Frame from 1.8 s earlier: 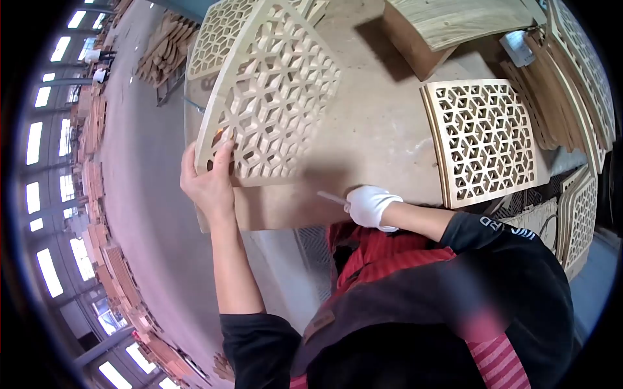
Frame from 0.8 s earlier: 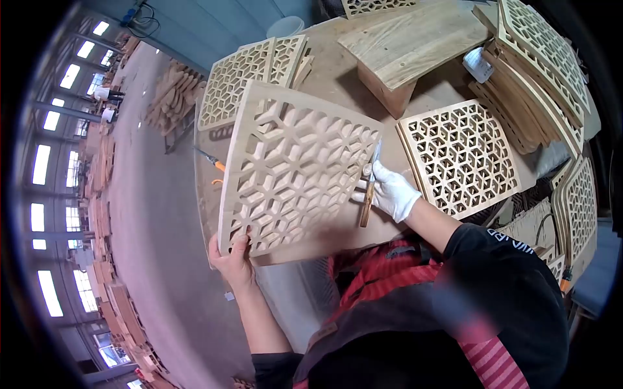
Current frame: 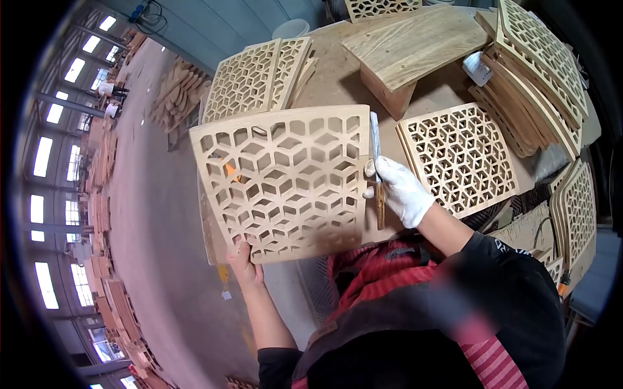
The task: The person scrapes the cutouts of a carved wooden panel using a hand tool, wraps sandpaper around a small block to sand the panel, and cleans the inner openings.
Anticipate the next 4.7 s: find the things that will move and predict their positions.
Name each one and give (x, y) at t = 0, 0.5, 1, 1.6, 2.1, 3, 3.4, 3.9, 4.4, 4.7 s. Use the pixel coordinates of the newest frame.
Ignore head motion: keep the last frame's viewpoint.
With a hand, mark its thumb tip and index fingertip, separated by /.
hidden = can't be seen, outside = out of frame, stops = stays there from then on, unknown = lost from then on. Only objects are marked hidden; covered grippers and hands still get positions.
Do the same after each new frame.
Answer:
carved wooden lattice panel: (290, 185) (308, 198) (322, 201) (328, 216) (289, 184) (261, 203) (254, 203) (251, 199) (257, 213) (291, 216)
sandpaper-wrapped wooden stick tool: (377, 165) (373, 157) (383, 149) (395, 143) (343, 114) (276, 100) (293, 129) (280, 180) (291, 181) (346, 176)
left hand: (247, 241)/(233, 225) (252, 237)/(254, 228) (251, 234)/(263, 227) (227, 249)/(243, 240) (208, 228)/(228, 224) (219, 254)/(192, 206) (208, 198)/(188, 174) (216, 175)/(197, 145) (219, 158)/(209, 131) (260, 146)/(261, 133)
right hand: (375, 161)/(369, 170) (371, 156)/(365, 165) (380, 148)/(376, 158) (395, 150)/(390, 160) (338, 115)/(334, 126) (275, 113)/(283, 130) (304, 137)/(308, 148) (297, 185)/(305, 183) (305, 179)/(316, 180) (356, 174)/(368, 180)

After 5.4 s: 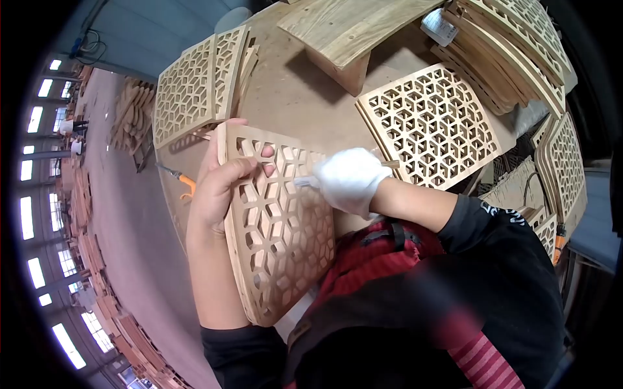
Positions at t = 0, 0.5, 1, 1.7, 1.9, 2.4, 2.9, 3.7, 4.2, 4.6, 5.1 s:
carved wooden lattice panel: (280, 222) (291, 218) (305, 215) (306, 220) (299, 221) (308, 223) (311, 229) (310, 237) stops
sandpaper-wrapped wooden stick tool: (310, 182) (320, 171) (385, 168) (381, 172) (329, 180) (381, 165) (372, 174) (334, 196) (322, 192) (322, 192) (380, 183)
left hand: (252, 165)/(246, 122) (277, 166)/(273, 117) (278, 165)/(276, 111) (274, 172)/(270, 117) (264, 176)/(261, 122) (273, 171)/(268, 118) (273, 181)/(271, 126) (270, 183)/(261, 130) (264, 176)/(257, 127) (262, 178)/(255, 127) (270, 178)/(261, 126)
right hand: (310, 184)/(329, 185) (333, 179)/(332, 174) (336, 184)/(320, 178) (341, 190)/(318, 178) (350, 185)/(326, 177) (337, 192)/(326, 178) (397, 181)/(401, 183) (356, 201)/(355, 199) (368, 215)/(354, 199) (368, 210)/(360, 200) (336, 210)/(330, 207)

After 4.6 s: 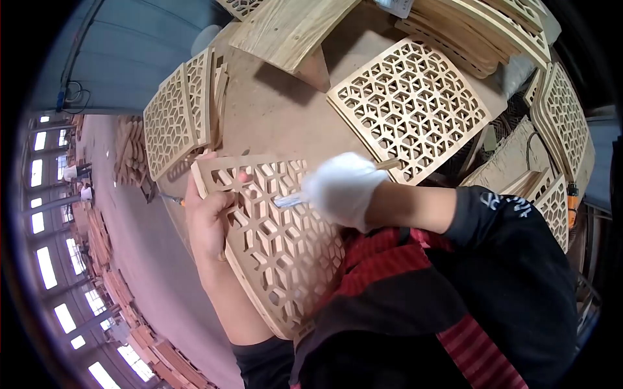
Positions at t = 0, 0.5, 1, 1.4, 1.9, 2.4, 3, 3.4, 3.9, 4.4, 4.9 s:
carved wooden lattice panel: (278, 241) (281, 245) (279, 247) (280, 247) (281, 253) (278, 256) (276, 248) (276, 245) (273, 245) (278, 243) (284, 240)
sandpaper-wrapped wooden stick tool: (296, 198) (351, 178) (288, 207) (296, 208) (324, 185) (315, 180) (347, 155) (350, 154) (308, 175) (325, 178) (300, 169)
left hand: (226, 199)/(215, 153) (233, 198)/(219, 152) (231, 205)/(219, 158) (232, 209)/(220, 161) (227, 220)/(215, 173) (230, 220)/(218, 172) (230, 206)/(220, 161) (231, 208)/(222, 162) (228, 208)/(220, 163) (235, 202)/(227, 155) (242, 201)/(233, 151)
right hand: (344, 208)/(335, 199) (311, 214)/(305, 211) (326, 214)/(314, 208) (333, 212)/(323, 204) (337, 185)/(351, 186) (333, 180)/(342, 179) (304, 183)/(307, 182) (303, 183)/(309, 181) (331, 177)/(328, 173) (344, 172)/(351, 175) (317, 172)/(317, 171)

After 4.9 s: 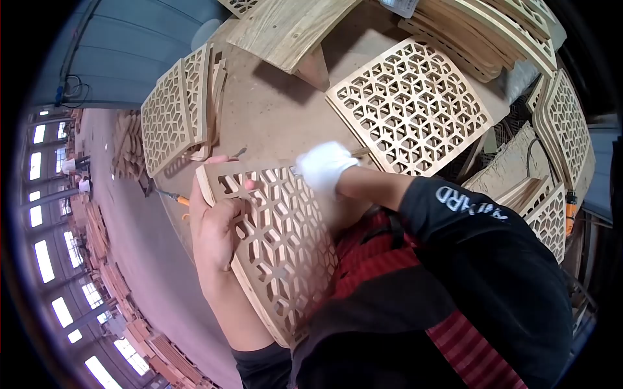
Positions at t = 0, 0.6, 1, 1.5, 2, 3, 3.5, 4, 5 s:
carved wooden lattice panel: (278, 247) (274, 241) (273, 236) (277, 234) (280, 229) (281, 219) (278, 223) (268, 221) (202, 216)
sandpaper-wrapped wooden stick tool: (297, 170) (300, 168) (308, 164) (317, 165) (317, 163) (318, 157) (352, 160) (346, 154) (303, 159)
left hand: (235, 207)/(227, 155) (236, 199)/(228, 152) (238, 197)/(231, 146) (243, 196)/(238, 142) (247, 193)/(244, 139) (239, 184)/(236, 130) (233, 184)/(233, 131) (249, 278)/(224, 233) (150, 210)/(136, 201)
right hand: (313, 174)/(314, 173) (310, 174)/(313, 171) (316, 173)/(318, 168) (327, 167)/(333, 168) (328, 168)/(337, 170) (339, 164)/(337, 163) (371, 165)/(378, 167) (353, 165)/(364, 165) (318, 165)/(312, 150)

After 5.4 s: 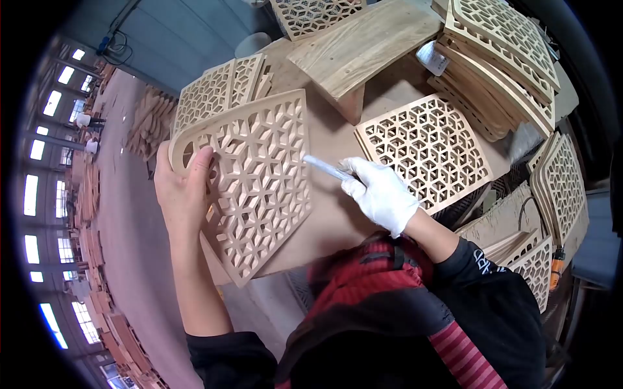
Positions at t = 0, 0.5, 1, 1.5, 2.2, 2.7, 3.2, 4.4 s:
carved wooden lattice panel: (251, 180) (254, 195) (234, 193) (228, 191) (223, 181) (222, 179) (225, 171) (214, 176)
sandpaper-wrapped wooden stick tool: (336, 172) (315, 191) (317, 202) (299, 202) (244, 174) (245, 162) (244, 157) (257, 162)
left hand: (209, 147)/(196, 144) (198, 203)/(184, 195) (192, 225)/(168, 217) (188, 214)/(168, 208) (194, 171)/(177, 162) (199, 153)/(182, 144) (199, 143)/(184, 136) (181, 165)/(171, 162)
right hand: (348, 180)/(346, 168) (328, 198)/(326, 186) (332, 207)/(330, 198) (313, 212)/(308, 195) (259, 178)/(262, 173) (258, 166)/(261, 161) (251, 155)/(256, 151) (276, 166)/(286, 163)

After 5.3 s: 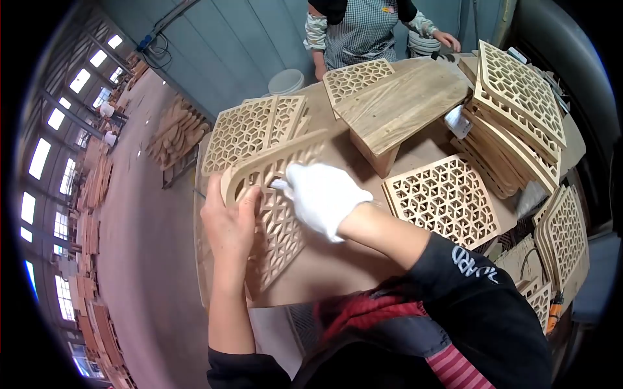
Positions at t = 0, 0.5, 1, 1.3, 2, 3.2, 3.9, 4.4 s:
carved wooden lattice panel: (273, 206) (271, 208) (275, 206) (277, 204) (264, 206) (259, 218) (274, 216) (278, 206)
sandpaper-wrapped wooden stick tool: (281, 185) (279, 183) (360, 200) (285, 183) (320, 215) (316, 236) (305, 240) (279, 215)
left hand: (250, 186)/(237, 177) (250, 190)/(234, 180) (252, 187)/(238, 179) (260, 187)/(244, 178) (230, 190)/(218, 187) (194, 201)/(213, 202) (222, 215)/(223, 215) (249, 181)/(242, 180)
right hand: (297, 187)/(298, 181) (288, 185)/(296, 182) (281, 180)/(290, 177) (289, 182)/(297, 178) (332, 217)/(343, 214) (327, 237)/(339, 234) (318, 244)/(328, 241) (293, 224)/(297, 219)

